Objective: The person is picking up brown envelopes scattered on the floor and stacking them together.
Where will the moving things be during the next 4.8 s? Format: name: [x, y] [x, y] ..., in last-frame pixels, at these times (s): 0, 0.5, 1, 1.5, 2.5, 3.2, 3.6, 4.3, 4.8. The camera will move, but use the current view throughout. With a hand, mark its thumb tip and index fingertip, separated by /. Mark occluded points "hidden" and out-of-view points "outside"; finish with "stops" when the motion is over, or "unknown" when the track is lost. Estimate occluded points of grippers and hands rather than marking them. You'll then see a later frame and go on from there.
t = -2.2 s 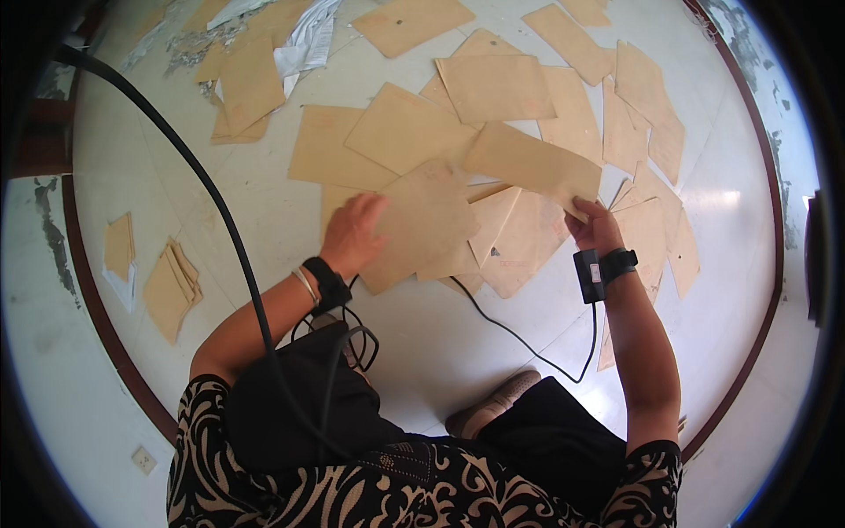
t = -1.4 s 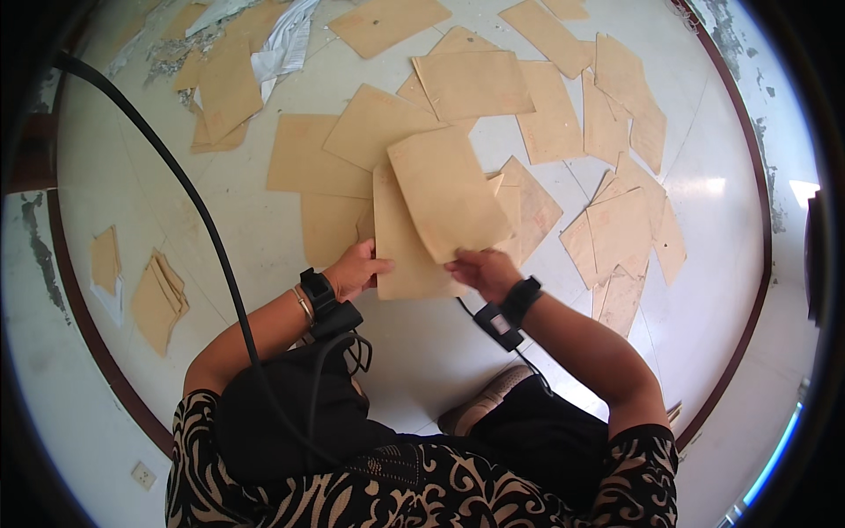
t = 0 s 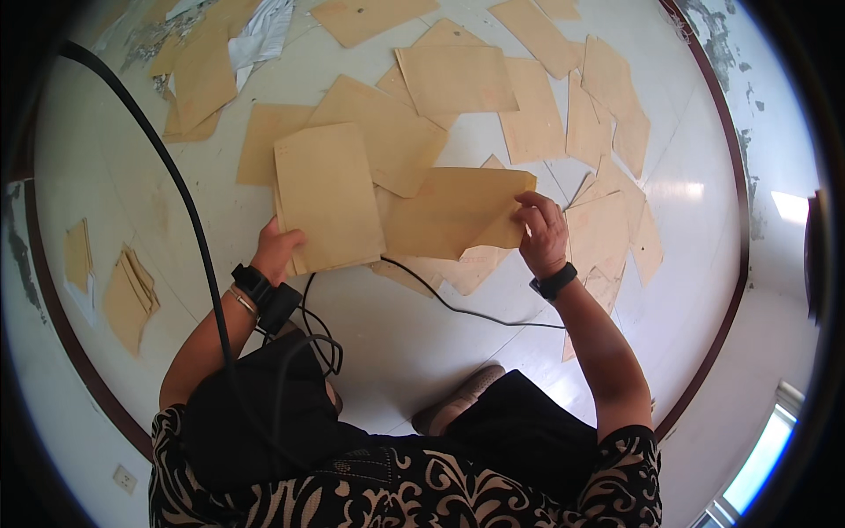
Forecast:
stack of brown envelopes: [327, 198] [325, 201] [355, 207] [355, 253] [334, 217] [334, 212] [339, 222] [319, 204] [318, 202]
brown envelope: [329, 197] [326, 200] [357, 207] hidden hidden hidden hidden hidden hidden
creased brown envelope: [459, 211] [518, 175] [454, 285] [387, 254] [335, 216] [335, 213] [339, 250] hidden hidden
brown envelope: hidden [438, 228] [438, 228] [436, 228] [433, 229] [567, 73] [386, 196] [321, 203] [319, 201]
smudged brown envelope: [475, 261] [475, 261] [475, 261] [475, 261] [475, 261] [475, 261] [475, 261] [464, 222] [464, 220]
left hand: [303, 235]/[305, 214] [301, 237]/[302, 215] [320, 243]/[326, 212] [345, 257]/[358, 242] [306, 235]/[309, 216] [310, 234]/[312, 212] [330, 233]/[335, 210] [297, 230]/[297, 215] [298, 229]/[299, 212]
right hand: [523, 216]/[519, 214] [564, 183]/[568, 170] [507, 243]/[502, 245] [424, 195]/[426, 191] [480, 231]/[493, 217] [586, 144]/[587, 143] [414, 246]/[410, 245] [508, 224]/[526, 200] [512, 224]/[525, 211]

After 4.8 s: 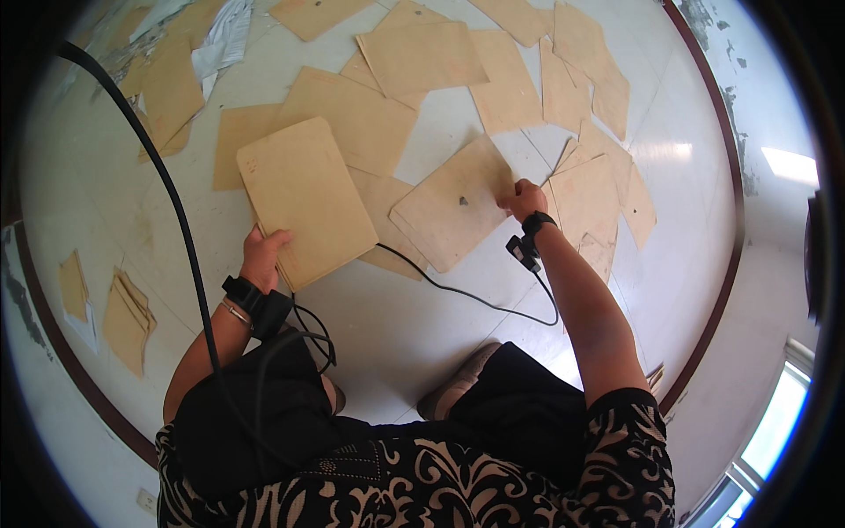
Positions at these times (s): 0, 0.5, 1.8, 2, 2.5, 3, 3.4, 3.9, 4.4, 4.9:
stack of brown envelopes: [305, 203] [311, 202] [316, 226] [313, 226] [261, 204] [282, 208] [285, 212] [300, 222] [334, 241] [362, 244]
brown envelope: [306, 202] [313, 201] [284, 211] hidden hidden hidden hidden hidden hidden hidden
smudged brown envelope: [453, 205] [481, 147] [338, 219] [312, 229] [262, 207] [282, 214] [289, 217] [301, 230] [322, 250] hidden
worn brown envelope: [380, 218] [380, 218] [380, 218] [380, 218] [369, 221] [451, 171] [412, 216] [413, 216] [430, 218] [363, 233]
left hand: [289, 232]/[287, 216] [292, 233]/[289, 215] [305, 243]/[315, 225] [301, 242]/[299, 225] [247, 222]/[242, 210] [266, 224]/[263, 209] [270, 228]/[267, 210] [287, 237]/[284, 220] [320, 260]/[324, 236] [342, 278]/[348, 240]
right hand: [501, 204]/[513, 189] [519, 197]/[517, 192] [398, 265]/[398, 257] [390, 258]/[384, 236] [427, 225]/[431, 208] [516, 200]/[510, 191] [461, 251]/[464, 225] [456, 235]/[466, 219] [449, 242]/[454, 237] [414, 256]/[427, 231]

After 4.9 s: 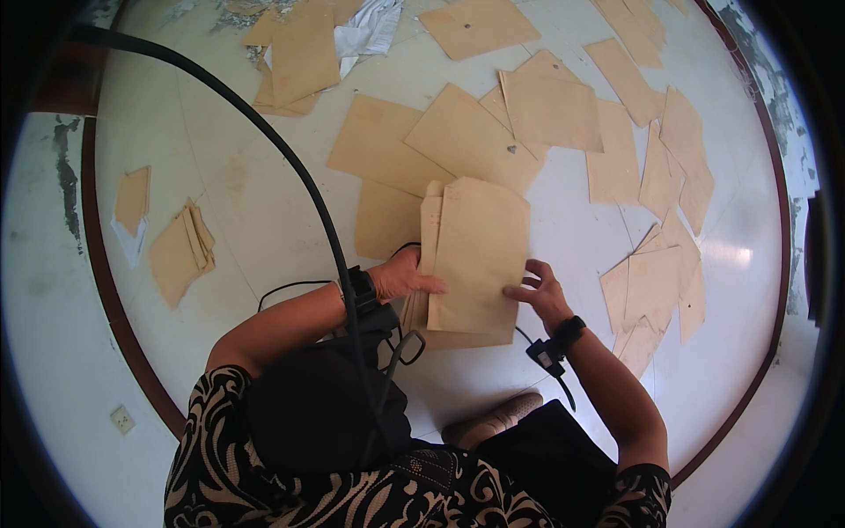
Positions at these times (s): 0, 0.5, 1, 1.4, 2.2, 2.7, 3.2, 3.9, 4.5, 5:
stack of brown envelopes: [469, 267] [510, 277] [537, 284] [535, 289] [516, 283] [532, 286] [531, 289] [524, 288] [515, 283] [494, 288]
worn brown envelope: [478, 257] [518, 269] [548, 280] [544, 284] hidden hidden hidden hidden hidden hidden
brown envelope: [376, 143] [376, 143] [394, 146] [440, 159] [534, 282] [539, 287] [540, 290] [540, 292] [561, 255] hidden
brown envelope: [387, 219] [387, 219] [387, 219] [387, 219] [387, 219] [420, 206] [381, 198] [564, 297] [563, 293] [545, 297]
left hand: [448, 291]/[460, 259] [449, 257]/[453, 241] [334, 180]/[345, 164] [361, 188]/[375, 180] [454, 298]/[463, 298] [375, 210]/[362, 179] [326, 199]/[322, 191] [499, 268]/[501, 268] [461, 238]/[479, 213] [464, 260]/[477, 226]
right hand: [509, 291]/[523, 272] [533, 284]/[529, 269] [560, 292]/[557, 279] [554, 296]/[550, 283] [553, 273]/[534, 270] [552, 294]/[548, 285] [551, 299]/[548, 290] [539, 291]/[535, 282] [540, 273]/[518, 285] [513, 284]/[508, 280]

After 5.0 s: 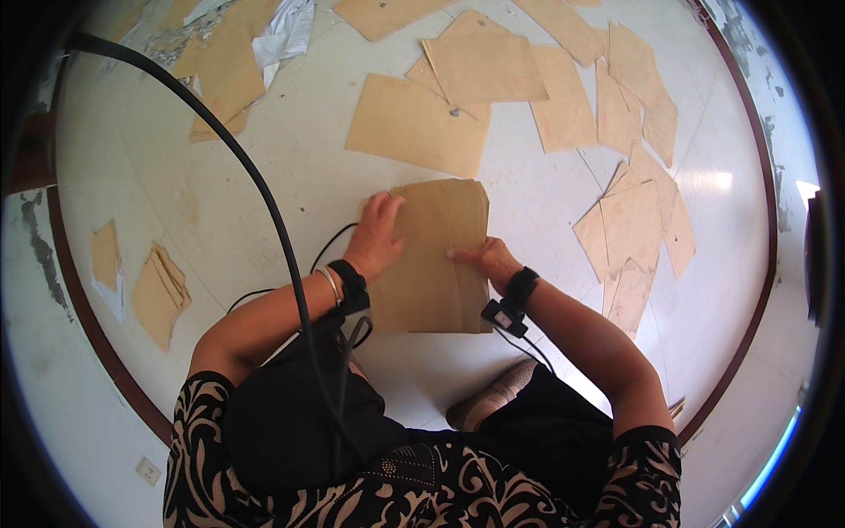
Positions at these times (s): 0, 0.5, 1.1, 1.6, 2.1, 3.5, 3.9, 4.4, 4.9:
stack of brown envelopes: [436, 257] [505, 259] [550, 228] [575, 222] [511, 242] [484, 238] [492, 239] [493, 232] [490, 228]
brown envelope: [420, 260] [499, 265] [540, 245] [571, 229] hidden hidden hidden hidden hidden
brown envelope: [417, 125] [422, 132] [434, 202] [377, 106] [481, 232] [451, 223] [467, 229] hidden hidden
brown envelope: [631, 224] [631, 224] [631, 224] [631, 224] [631, 224] [626, 223] [618, 222] [510, 234] [502, 232]
left hand: [398, 235]/[400, 200] [370, 159]/[369, 147] [385, 164]/[402, 140] [348, 141]/[349, 135] [443, 268]/[454, 244] [474, 243]/[474, 228] [483, 243]/[482, 234] [487, 235]/[484, 228] [479, 235]/[475, 225]
right hand: [452, 250]/[452, 247] [541, 258]/[533, 248] [570, 247]/[574, 231] [588, 230]/[587, 220] [558, 208]/[528, 212] [587, 245]/[593, 240] [622, 270]/[622, 263] [495, 293]/[488, 296] [568, 265]/[579, 248]

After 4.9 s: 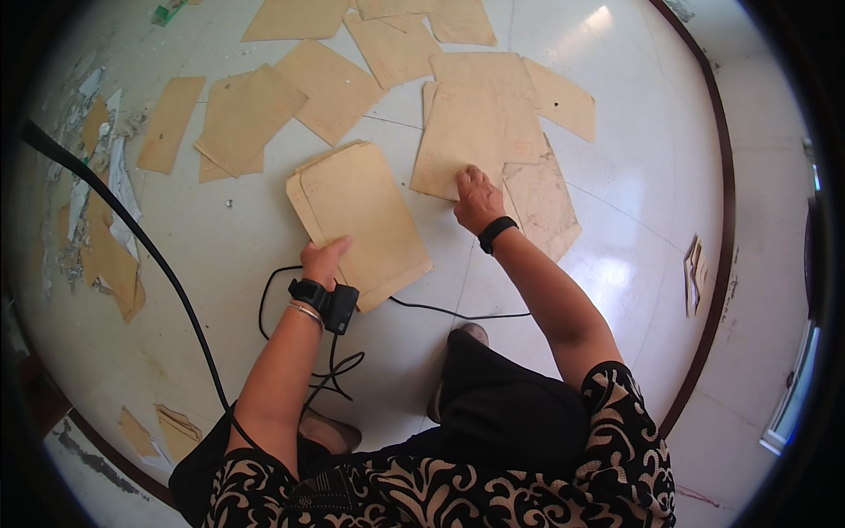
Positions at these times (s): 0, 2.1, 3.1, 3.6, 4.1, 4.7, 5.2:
brown envelope: [462, 143] [362, 219] hidden hidden hidden hidden hidden
brown envelope: hidden [462, 137] [369, 217] [368, 216] [369, 216] [365, 211] hidden
stained brown envelope: [541, 205] [541, 205] [543, 196] [541, 196] [542, 195] [465, 202] [392, 206]
left hand: [349, 238]/[345, 231] [347, 231]/[343, 227] [343, 230]/[337, 224] [341, 229]/[336, 224] [341, 228]/[337, 223] [344, 229]/[340, 222] [346, 221]/[347, 221]
right hand: [464, 201]/[463, 178] [485, 182]/[479, 173] [522, 220]/[531, 201] [543, 217]/[542, 214] [522, 232]/[529, 226] [541, 192]/[529, 186] [447, 231]/[447, 236]

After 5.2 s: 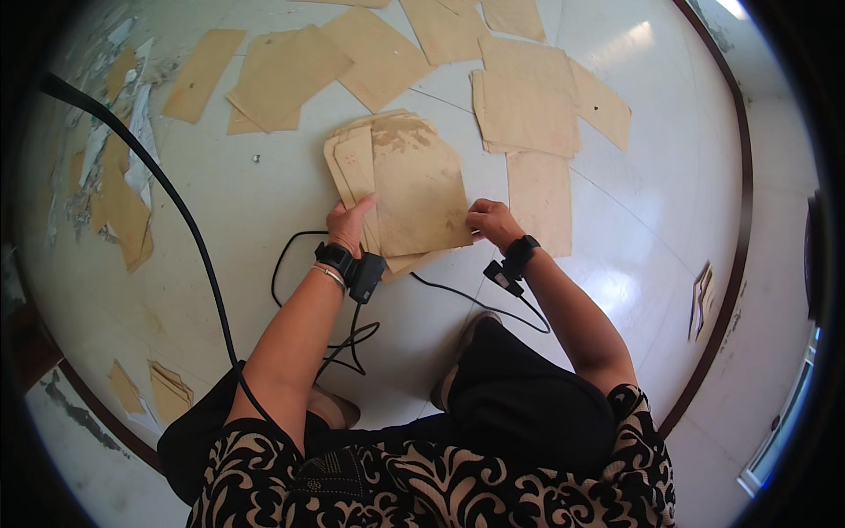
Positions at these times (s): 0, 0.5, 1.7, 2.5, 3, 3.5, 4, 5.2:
stained brown envelope: [420, 185] [399, 183] [364, 163] hidden hidden hidden hidden hidden
brown envelope: [539, 203] [535, 204] [421, 175] [401, 196] [418, 188] [417, 188] [405, 189] hidden
brown envelope: [528, 112] [528, 112] [528, 112] [528, 112] [521, 98] [522, 117] [512, 175] [409, 195]
brown envelope: hidden hidden hidden hidden [478, 119] [478, 119] [478, 119] [518, 127]
right hand: [470, 218]/[470, 222] [509, 232]/[527, 217] [469, 201]/[468, 195] [442, 210]/[445, 193] [512, 157]/[516, 132] [525, 157]/[525, 157] [542, 206]/[527, 188] [513, 181]/[514, 175]

